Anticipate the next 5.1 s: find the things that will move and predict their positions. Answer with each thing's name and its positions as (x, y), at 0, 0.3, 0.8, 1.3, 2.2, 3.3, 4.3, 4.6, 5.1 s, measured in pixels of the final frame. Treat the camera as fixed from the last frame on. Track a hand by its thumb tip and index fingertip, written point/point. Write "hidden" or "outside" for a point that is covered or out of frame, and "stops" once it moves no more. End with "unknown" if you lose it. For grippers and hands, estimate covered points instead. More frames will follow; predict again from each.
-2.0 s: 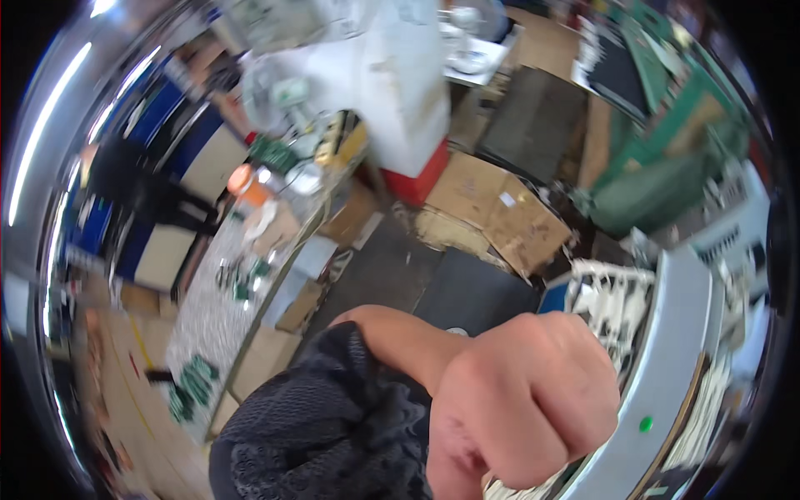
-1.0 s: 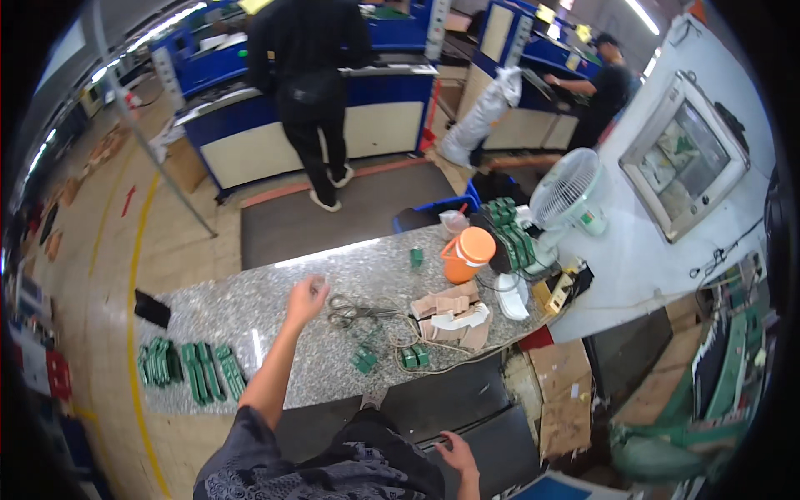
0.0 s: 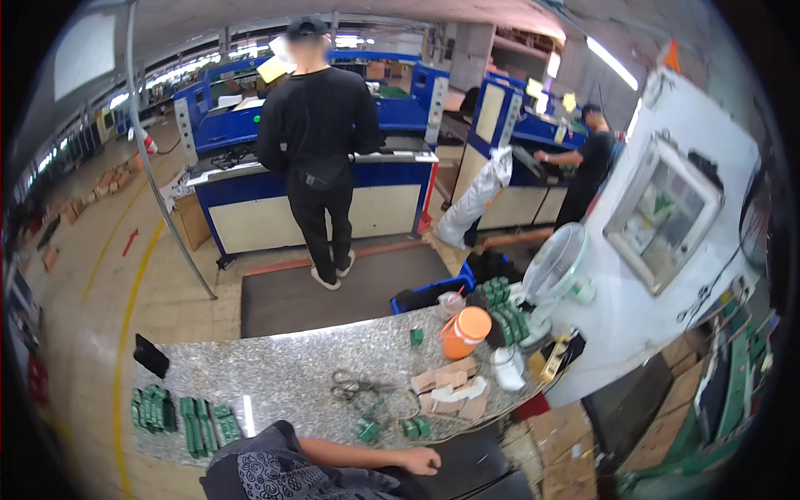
left hand: (436, 472)/(437, 467) (439, 480)/(440, 473) (439, 490)/(438, 487) outside unknown
right hand: (438, 485)/(436, 490) (432, 499)/outside outside outside unknown

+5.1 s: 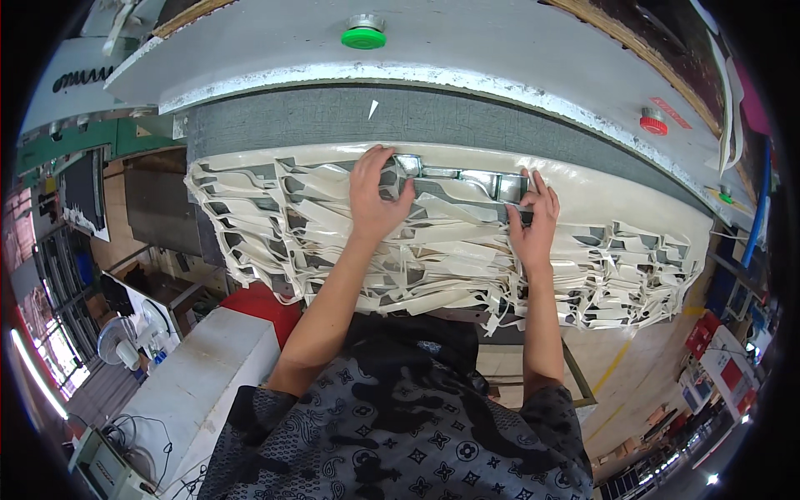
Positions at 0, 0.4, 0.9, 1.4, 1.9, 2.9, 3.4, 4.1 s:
green metal cutting die: (460, 179) (462, 179) (477, 162) (477, 162) (477, 162) (477, 162) (496, 179) (345, 240)
cream sheet with cut-out holes: (450, 235) (450, 235) (450, 235) (489, 227) (493, 224) (474, 184) (457, 200) (457, 200)
large gray-green cutting board: (450, 205) (450, 205) (450, 205) (486, 213) (494, 221) (475, 177) (458, 173) (458, 173)
left hand: (408, 180)/(392, 148) (409, 181)/(394, 151) (361, 140)/(343, 113) (356, 110)/(341, 114) (378, 210)/(365, 208) (402, 274)/(389, 255) (497, 199)/(504, 164) (359, 263)/(366, 240)
right hand: (512, 204)/(524, 204) (513, 205)/(524, 205) (444, 280)/(453, 260) (427, 291)/(436, 268) (426, 291)/(435, 266) (439, 279)/(456, 255) (527, 200)/(531, 181) (366, 275)/(371, 210)

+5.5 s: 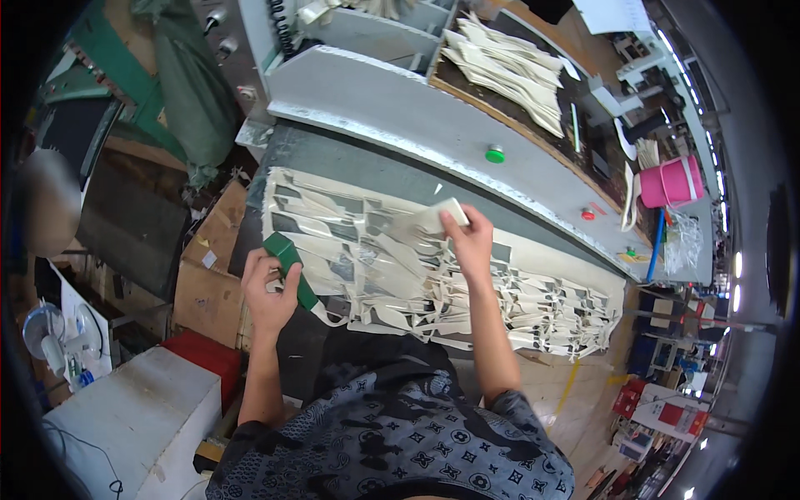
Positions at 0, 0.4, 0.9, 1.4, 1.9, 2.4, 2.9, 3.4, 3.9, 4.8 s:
green metal cutting die: (291, 269) (359, 244) (369, 263) (475, 253) (515, 268) (523, 259) (527, 258) (516, 259) (511, 267) (515, 265)
bunch of cream cut strips: (425, 222) (479, 38) (501, 62) hidden hidden hidden hidden hidden hidden hidden
left hand: (297, 265)/(285, 264) (366, 256)/(352, 251) (384, 262)/(347, 230) (465, 244)/(437, 243) (511, 253)/(490, 256) (509, 290)/(510, 280) (519, 262)/(519, 252) (503, 265)/(499, 239) (496, 271)/(494, 256) (495, 267)/(493, 254)
right hand: (442, 212)/(444, 207) (544, 45)/(538, 41) (493, 210)/(505, 189) (520, 286)/(525, 275) (519, 313)/(520, 301) (514, 306)/(522, 285) (511, 301)/(524, 280) (541, 278)/(549, 263) (538, 285)/(543, 271) (543, 284)/(546, 272)

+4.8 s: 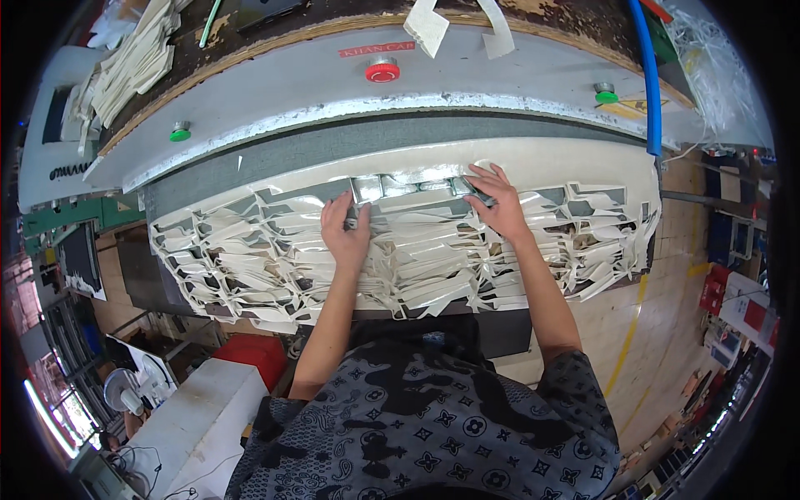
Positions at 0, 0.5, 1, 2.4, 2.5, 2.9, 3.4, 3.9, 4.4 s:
cream sheet with cut-out holes: (406, 235) (406, 235) (406, 235) (396, 242) (395, 245) (394, 250) (394, 241) stops
large gray-green cutting board: (404, 215) (404, 215) (404, 215) (396, 238) (395, 241) (394, 248) (394, 239) (398, 234) (389, 217)
left hand: (366, 206)/(351, 192) (369, 206)/(354, 195) (375, 204)/(358, 191) (144, 205)/(141, 206) (136, 208)/(139, 209) (303, 255)/(303, 241) (389, 297)/(365, 282) (371, 263)/(365, 261) (445, 200)/(449, 183)
right hand: (469, 199)/(465, 179) (472, 196)/(471, 179) (479, 193)/(478, 174) (419, 310)/(418, 283) (417, 311)/(416, 282) (411, 304)/(414, 276) (417, 281)/(418, 268) (437, 297)/(442, 271) (489, 206)/(485, 187)

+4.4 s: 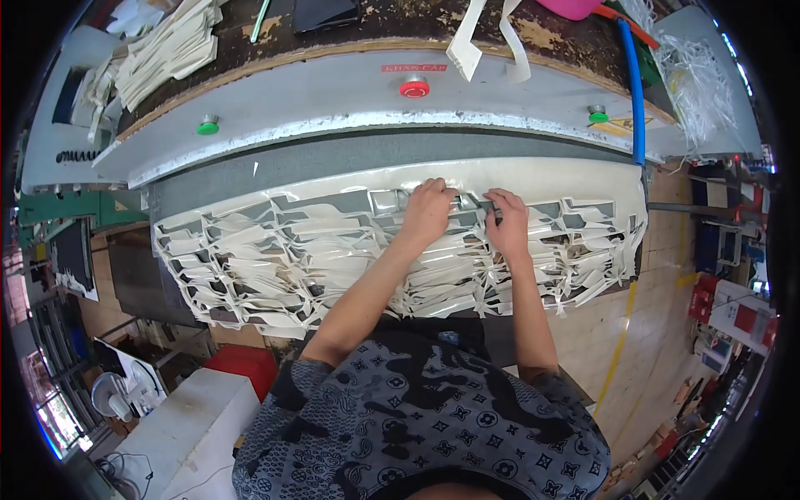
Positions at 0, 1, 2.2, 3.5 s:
green metal cutting die: (428, 200) (420, 180) stops
left hand: (452, 207)/(456, 191) (394, 190)/(363, 168) (377, 192)/(358, 171) (378, 193)/(362, 170)
right hand: (491, 214)/(488, 196) (460, 189)/(465, 157) (462, 193)/(468, 169) (465, 192)/(472, 187)

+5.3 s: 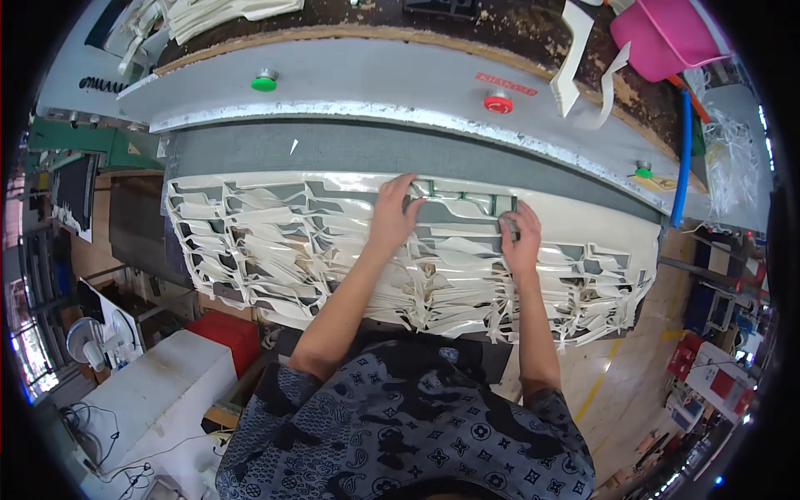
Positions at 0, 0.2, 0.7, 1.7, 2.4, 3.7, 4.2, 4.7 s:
green metal cutting die: (462, 200) (461, 198) (473, 196) (473, 196) (473, 196) (352, 287) (429, 287) (434, 294)
cream sheet with cut-out holes: (412, 254) (412, 254) (412, 254) (412, 254) (437, 248) (416, 251) stops
large gray-green cutting board: (415, 229) (415, 229) (415, 229) (415, 229) (435, 239) (418, 234) stops
left hand: (421, 200)/(413, 174) (419, 198)/(412, 171) (355, 170)/(336, 145) (350, 255)/(334, 256) (384, 317)/(373, 291) (367, 308)/(323, 271) (417, 301)/(428, 285) (442, 318)/(447, 296)
right hand: (503, 221)/(506, 213) (503, 220)/(505, 214) (477, 280)/(486, 264) (434, 336)/(448, 312) (443, 329)/(457, 308) (439, 271)/(449, 251) (436, 297)/(431, 254) (433, 300)/(439, 268)

